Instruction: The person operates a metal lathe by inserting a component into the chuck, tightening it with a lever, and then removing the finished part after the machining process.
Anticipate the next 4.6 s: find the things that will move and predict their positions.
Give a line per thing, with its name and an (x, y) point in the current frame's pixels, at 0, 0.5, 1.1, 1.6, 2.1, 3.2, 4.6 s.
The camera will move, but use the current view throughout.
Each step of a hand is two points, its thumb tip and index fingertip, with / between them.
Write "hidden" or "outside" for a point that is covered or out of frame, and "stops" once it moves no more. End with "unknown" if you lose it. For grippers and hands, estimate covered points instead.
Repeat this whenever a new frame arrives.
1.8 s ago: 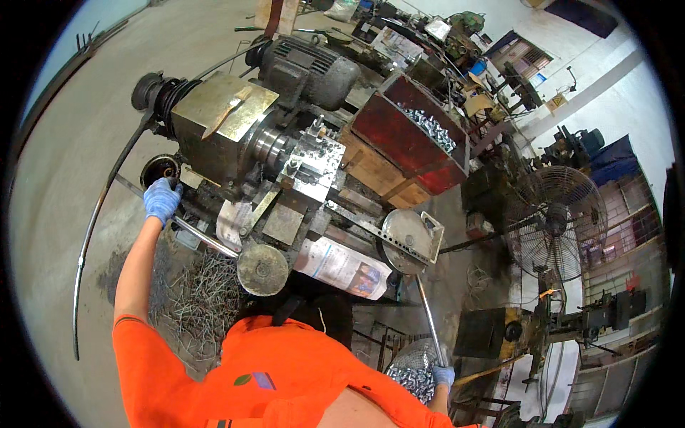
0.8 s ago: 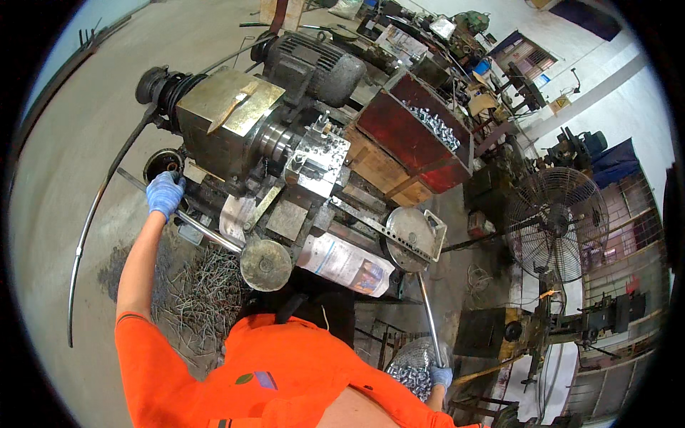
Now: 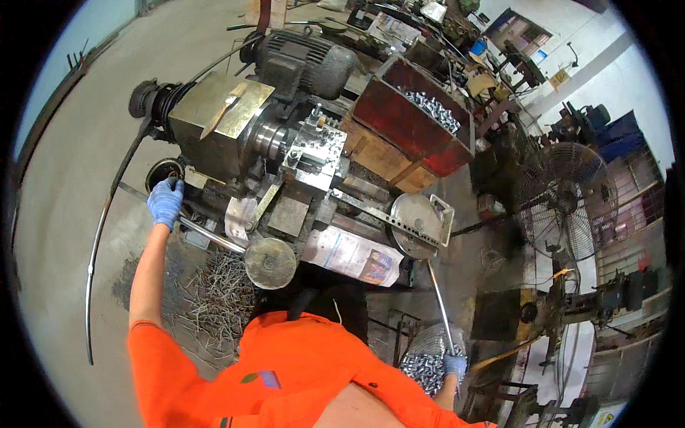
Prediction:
straight steel feed lever: (441, 308) (439, 314) (437, 315) (436, 316) (434, 316) (463, 283) (466, 255)
left hand: (180, 181)/(174, 181) (179, 182)/(174, 181) (177, 182)/(172, 180) (176, 182)/(171, 180) (175, 183)/(171, 181) (178, 187)/(173, 187) (187, 231)/(182, 229)
right hand: (446, 354)/(454, 359) (443, 356)/(451, 362) (441, 358)/(447, 364) (440, 360)/(448, 365) (437, 362)/(446, 366) (463, 286)/(472, 285) (410, 221)/(417, 218)

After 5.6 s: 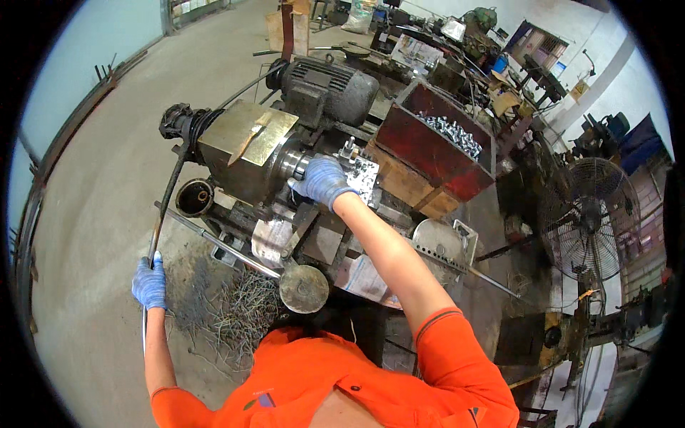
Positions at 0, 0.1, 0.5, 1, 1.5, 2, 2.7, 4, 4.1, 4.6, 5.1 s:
wooden-handled brush: (249, 137) (249, 137) (249, 137) (252, 136) (193, 164) (192, 196) (199, 192) (201, 127) (215, 124) (202, 137) (212, 124)
long curved chuck lever: (156, 235) (156, 235) (160, 218) (156, 247) (156, 247) (156, 247) (156, 247) hidden hidden hidden hidden
small machined metal part: (308, 167) (310, 167) (442, 121) hidden hidden hidden hidden hidden hidden hidden hidden
left hand: (157, 253)/(150, 264) (157, 255)/(149, 264) (167, 232)/(153, 227) (247, 158)/(239, 139) (195, 183)/(192, 171) (194, 201)/(190, 196) (202, 194)/(196, 192) (198, 138)/(195, 128) (212, 129)/(209, 120) (197, 145)/(198, 135) (210, 134)/(211, 123)
right hand: (289, 183)/(315, 179) (291, 181)/(318, 177) (419, 134)/(437, 125) (401, 257)/(410, 245) (417, 287)/(421, 280) (418, 297)/(422, 290) (421, 304)/(426, 299) (428, 308)/(433, 305) (428, 309)/(433, 306) (430, 309)/(436, 308) (428, 306)/(433, 302)

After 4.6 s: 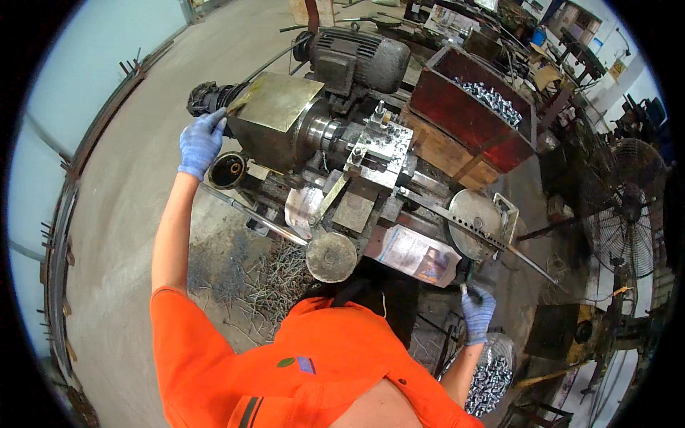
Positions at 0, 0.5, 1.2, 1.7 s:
wooden-handled brush: (229, 111) (237, 98) (234, 116) (264, 92)
left hand: (222, 119)/(224, 109) (234, 107)/(235, 97) (226, 126)/(228, 116) (258, 104)/(259, 95)

